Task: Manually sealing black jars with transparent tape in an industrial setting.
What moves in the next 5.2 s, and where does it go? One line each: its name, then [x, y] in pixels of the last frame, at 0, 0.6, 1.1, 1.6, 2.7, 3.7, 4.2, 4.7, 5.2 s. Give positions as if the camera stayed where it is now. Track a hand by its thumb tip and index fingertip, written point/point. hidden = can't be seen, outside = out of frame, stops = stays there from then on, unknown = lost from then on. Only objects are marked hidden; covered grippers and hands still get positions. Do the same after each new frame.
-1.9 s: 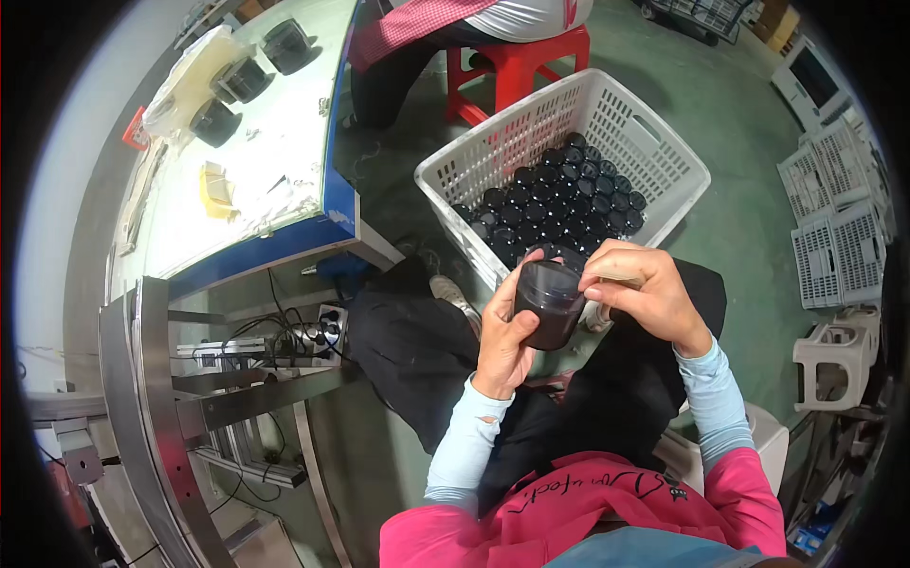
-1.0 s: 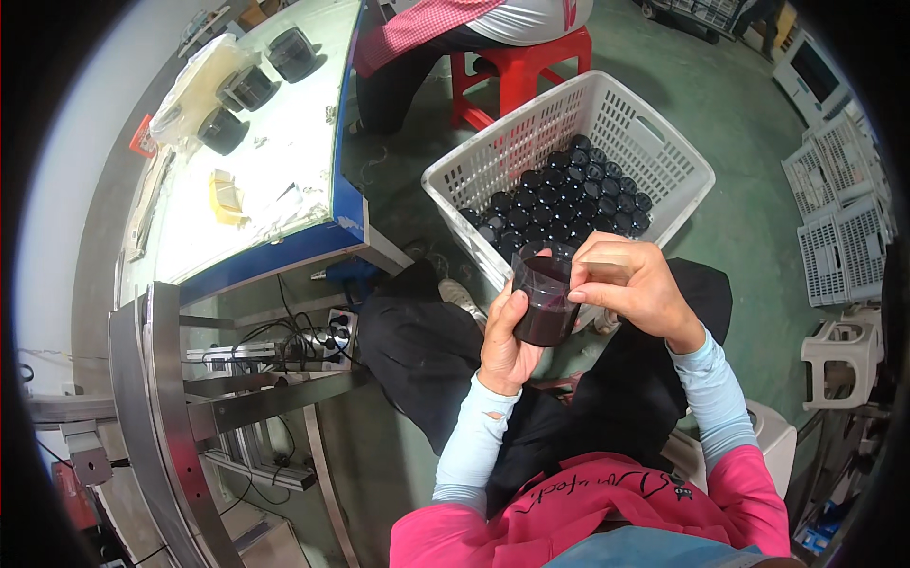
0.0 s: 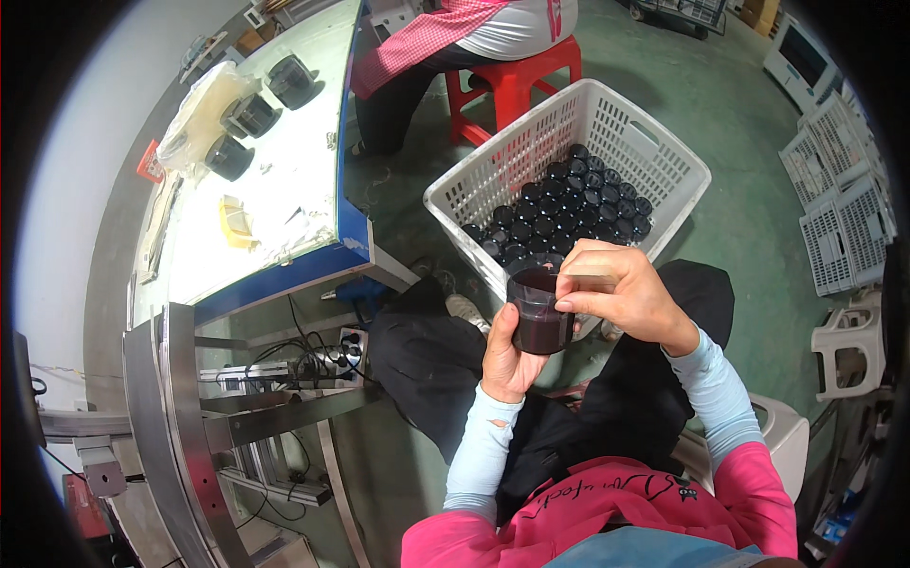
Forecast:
black jar: [542, 308] [523, 302] [533, 293] [534, 289] [533, 290] [325, 173] [281, 132] [271, 118] [282, 110]
stack of clear sealing strips: [590, 283] [590, 244] [589, 236] [583, 234] [581, 237] [654, 240] [668, 247] [673, 212] [693, 222]
left hand: [504, 303]/[543, 275] [472, 291]/[527, 255] [486, 287]/[530, 251] [489, 292]/[526, 253] [504, 290]/[529, 253] [354, 190]/[328, 154] [298, 131]/[276, 139] [273, 120]/[257, 128] [507, 281]/[513, 252]
right hand: [563, 301]/[566, 293] [565, 274]/[549, 247] [558, 282]/[548, 221] [552, 290]/[545, 210] [556, 290]/[543, 214] [636, 219]/[621, 193] [658, 235]/[651, 204] [670, 196]/[657, 188] [682, 210]/[681, 214]

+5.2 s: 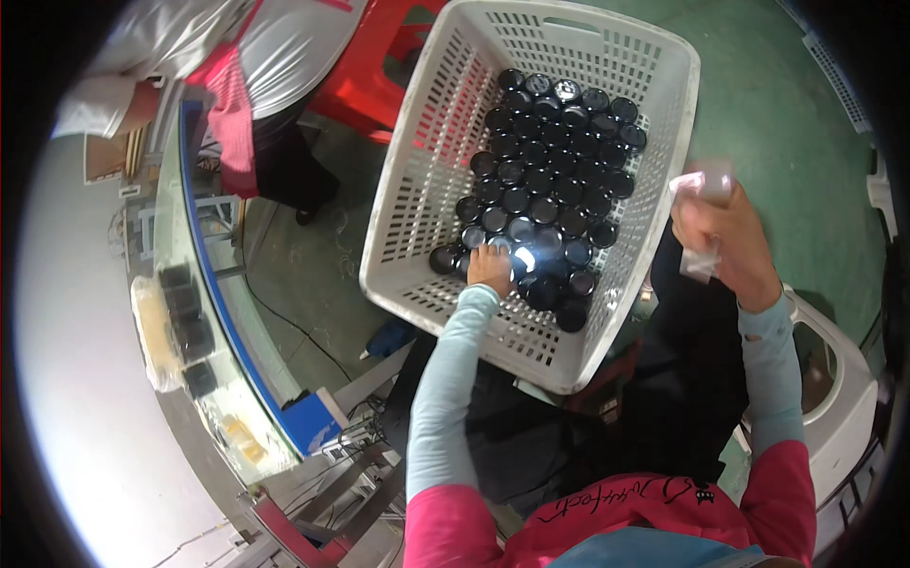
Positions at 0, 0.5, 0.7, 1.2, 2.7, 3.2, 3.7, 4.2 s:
black jar: hidden [511, 266] [528, 258] [503, 435] [487, 460] [471, 466] [462, 447] [453, 459]
stack of clear sealing strips: [704, 220] [716, 222] [676, 207] [593, 374] [528, 478] [488, 475] [465, 478] [452, 480]
left hand: [510, 285]/[501, 250] [513, 284]/[513, 261] [531, 277]/[517, 235] [543, 457]/[467, 370] [492, 479]/[452, 399] [463, 481]/[442, 405] [411, 445]/[449, 391] [409, 453]/[437, 399]
right hand: [680, 206]/[682, 202] [687, 228]/[693, 232] [644, 228]/[652, 225] [564, 378]/[558, 369] [506, 481]/[487, 472] [470, 482]/[473, 474] [444, 486]/[451, 473] [436, 489]/[440, 477]

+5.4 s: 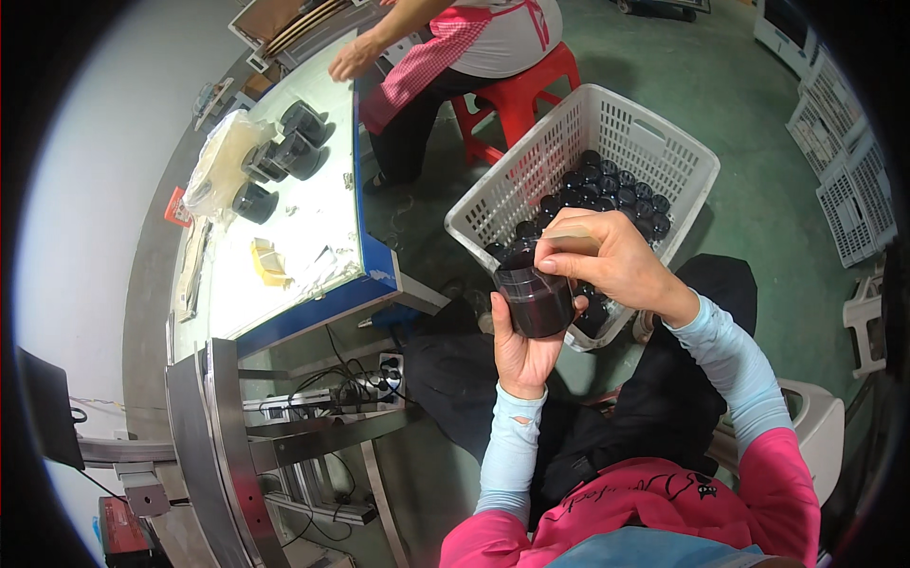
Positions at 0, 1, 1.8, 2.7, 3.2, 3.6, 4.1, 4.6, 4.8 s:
black jar: [537, 295] [458, 268] [295, 190] [294, 165] stops
black jar: hidden hidden hidden hidden [564, 321] [562, 306] [602, 280] [599, 308] [583, 324]
stack of clear sealing strips: [572, 244] [651, 223] [692, 208] [695, 224] [719, 220] [703, 210] [645, 252] [639, 284] [649, 280]
left hand: [484, 294]/[525, 257] [417, 290]/[475, 238] [316, 185]/[292, 190] [417, 156]/[400, 126] [557, 340]/[555, 311] [562, 321]/[556, 305] [605, 283]/[601, 255] [609, 337]/[596, 296] [591, 365]/[573, 295]
right hand: [547, 266]/[542, 260] [621, 216]/[611, 207] [683, 191]/[675, 176] [682, 199]/[674, 203] [711, 213]/[715, 219] [688, 205]/[689, 206] [625, 250]/[627, 250] [619, 270]/[622, 275] [639, 278]/[631, 279]

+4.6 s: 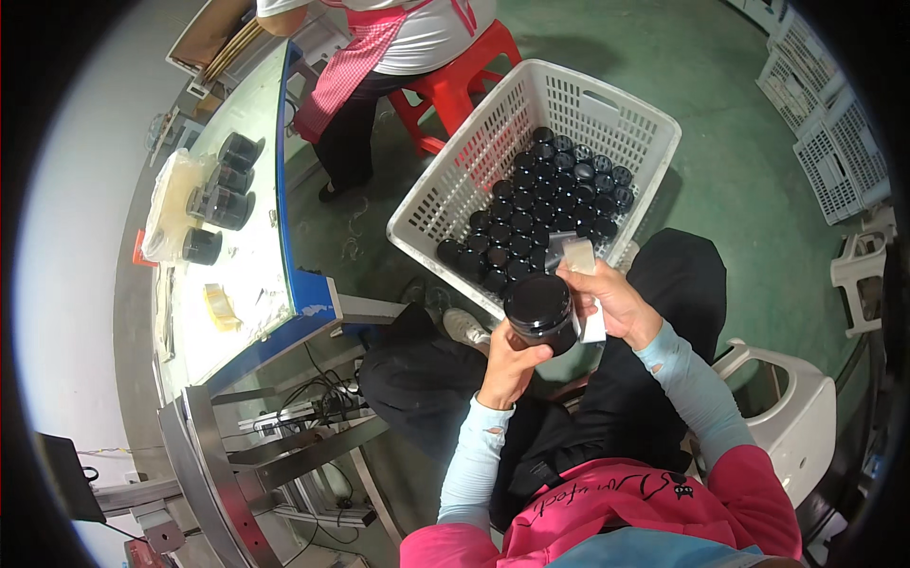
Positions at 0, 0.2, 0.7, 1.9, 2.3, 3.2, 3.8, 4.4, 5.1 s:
black jar: [542, 314] [520, 337] [537, 366] [517, 356] [510, 347] [499, 348] [475, 324] [456, 324] [452, 322]
stack of clear sealing strips: [584, 284] [589, 284] [568, 295] [567, 275] [569, 297] [535, 290] [520, 290] [493, 278] [479, 280]
left hand: [552, 346]/[539, 300] [528, 383]/[511, 303] [521, 404]/[535, 297] [504, 388]/[511, 306] [494, 373]/[498, 296] [473, 377]/[491, 288] [468, 341]/[454, 278] [436, 340]/[436, 281] [412, 336]/[446, 285]
right hand: [560, 271]/[565, 275] [576, 285]/[570, 285] [558, 313]/[542, 292] [541, 295]/[540, 293] [541, 314]/[537, 310] [514, 319]/[529, 330] [493, 315]/[487, 305] [465, 312]/[464, 303] [451, 309]/[448, 301]

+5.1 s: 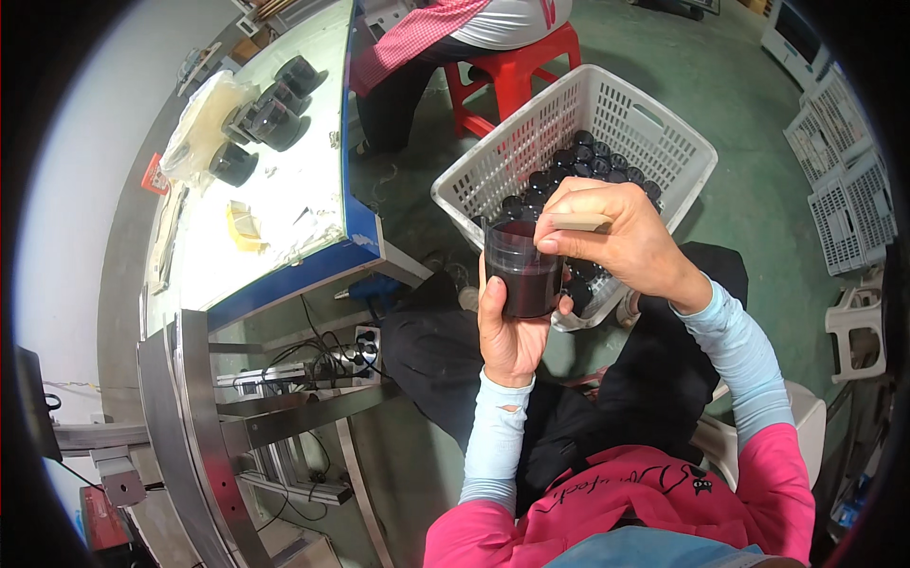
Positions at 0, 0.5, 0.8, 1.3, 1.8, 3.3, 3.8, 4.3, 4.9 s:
black jar: [523, 271] [510, 269] [505, 258] [498, 236] [501, 236] [329, 174] [276, 167] [258, 163] [266, 145]
stack of clear sealing strips: [580, 223] [599, 199] [613, 205] [614, 227] [584, 221] [632, 209] [658, 215] [676, 216] [678, 196]
left hand: [482, 277]/[519, 236] [465, 274]/[510, 231] [480, 274]/[499, 223] [542, 249]/[454, 206] [542, 249]/[462, 207] [315, 187]/[328, 155] [291, 168]/[269, 170] [270, 164]/[249, 173] [525, 228]/[523, 203]
right hand: [547, 246]/[543, 239] [560, 225]/[548, 205] [579, 225]/[568, 206] [580, 224]/[565, 202] [549, 227]/[533, 192] [605, 189]/[588, 167] [638, 191]/[623, 178] [661, 189]/[647, 181] [670, 178]/[657, 179]

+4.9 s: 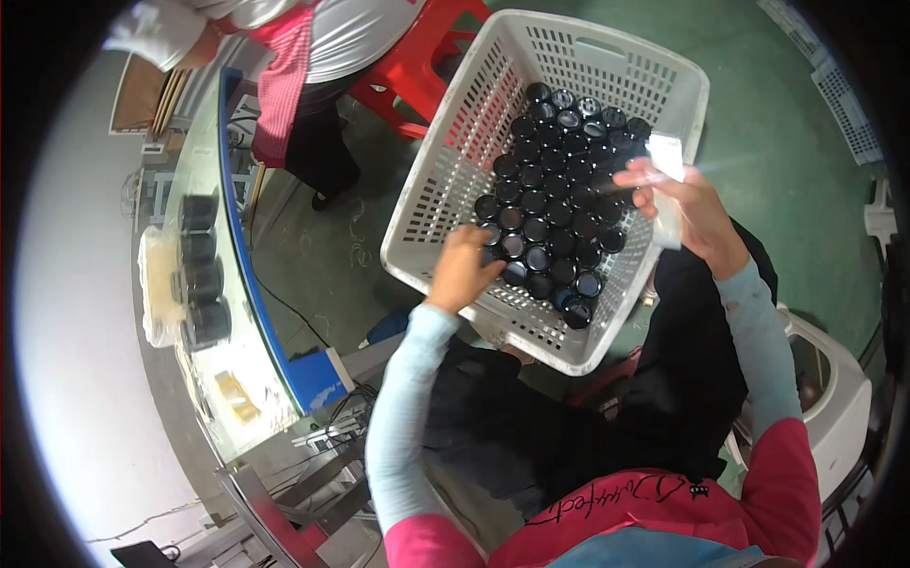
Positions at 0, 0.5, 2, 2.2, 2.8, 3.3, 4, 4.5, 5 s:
black jar: hidden [475, 256] [534, 436] [538, 441] [535, 431] [507, 419] [501, 416] [488, 427] [487, 409]
stack of clear sealing strips: [667, 190] [667, 184] [572, 349] [580, 340] [605, 364] [555, 420] [528, 427] [516, 400] [490, 401]
left hand: [493, 265]/[481, 236] [493, 270]/[489, 257] [545, 477]/[532, 381] [549, 482]/[536, 387] [566, 459]/[517, 386] [548, 442]/[469, 370] [535, 441]/[466, 374] [471, 453]/[462, 375] [443, 432]/[467, 358]
right hand: [649, 168]/[632, 168] [658, 176]/[644, 182] [558, 378]/[563, 359] [558, 385]/[560, 365] [571, 384]/[567, 380] [535, 435]/[523, 429] [512, 442]/[499, 435] [503, 415]/[489, 407] [480, 424]/[468, 414]

